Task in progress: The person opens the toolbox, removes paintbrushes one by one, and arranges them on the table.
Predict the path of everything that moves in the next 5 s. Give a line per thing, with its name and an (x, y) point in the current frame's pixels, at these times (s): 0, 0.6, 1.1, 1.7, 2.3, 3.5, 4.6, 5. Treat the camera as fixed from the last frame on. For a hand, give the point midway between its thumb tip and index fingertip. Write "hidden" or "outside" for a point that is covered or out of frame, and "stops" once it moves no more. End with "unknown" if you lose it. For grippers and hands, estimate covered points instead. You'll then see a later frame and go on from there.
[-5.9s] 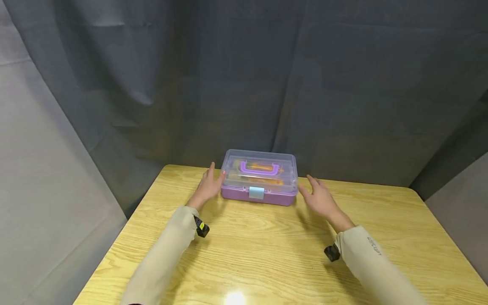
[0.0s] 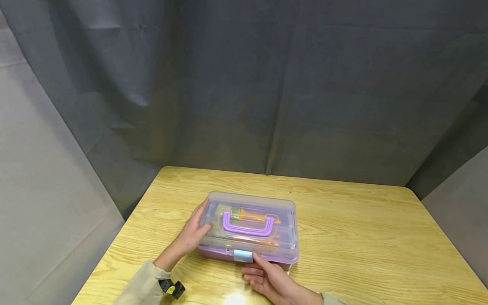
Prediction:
right hand: (256, 257) (255, 256) (255, 256) (253, 269) (265, 273) (296, 237) (296, 236) (298, 217)

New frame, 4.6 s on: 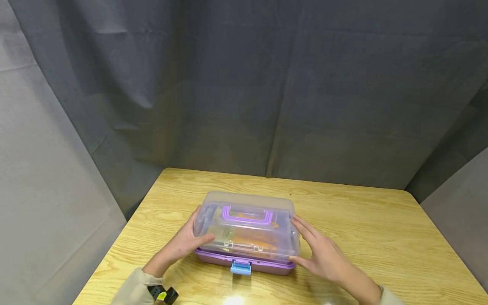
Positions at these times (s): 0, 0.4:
right hand: (296, 235) (298, 217)

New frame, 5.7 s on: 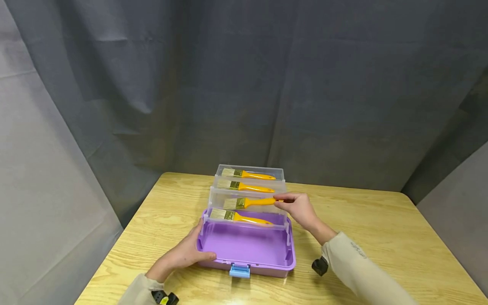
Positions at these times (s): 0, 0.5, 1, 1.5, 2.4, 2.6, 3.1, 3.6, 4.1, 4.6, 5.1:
yellow-handled paintbrush: (252, 202) (274, 200) (311, 198) (332, 205) (319, 217) (314, 220) (309, 222) stops
right hand: (280, 199) (305, 196) (345, 199) (363, 206) (338, 226) (330, 230) (320, 236) (321, 237) (304, 217) (274, 213) (266, 222)

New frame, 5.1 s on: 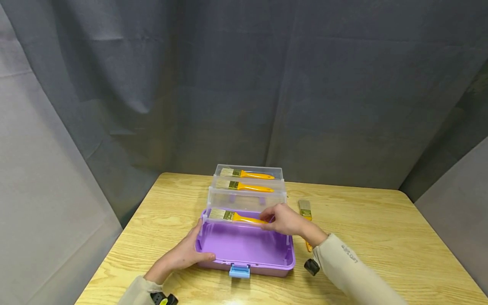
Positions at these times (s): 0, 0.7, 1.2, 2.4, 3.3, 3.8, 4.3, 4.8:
yellow-handled paintbrush: (239, 218) (239, 216) (237, 213) (310, 199) (342, 210) (342, 213) (337, 221) (330, 224)
right hand: (266, 222) (263, 216) (259, 209) (332, 199) (364, 211) (360, 214) (351, 227) (338, 233)

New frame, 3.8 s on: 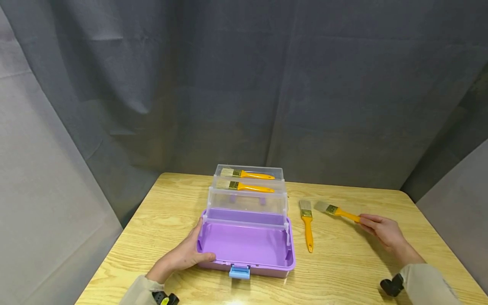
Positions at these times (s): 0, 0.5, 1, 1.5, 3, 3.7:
yellow-handled paintbrush: (343, 213) (338, 222) (330, 225) (325, 225) (322, 234) (322, 234)
right hand: (361, 215) (352, 227) (339, 234) (331, 234) (307, 197) (277, 189)

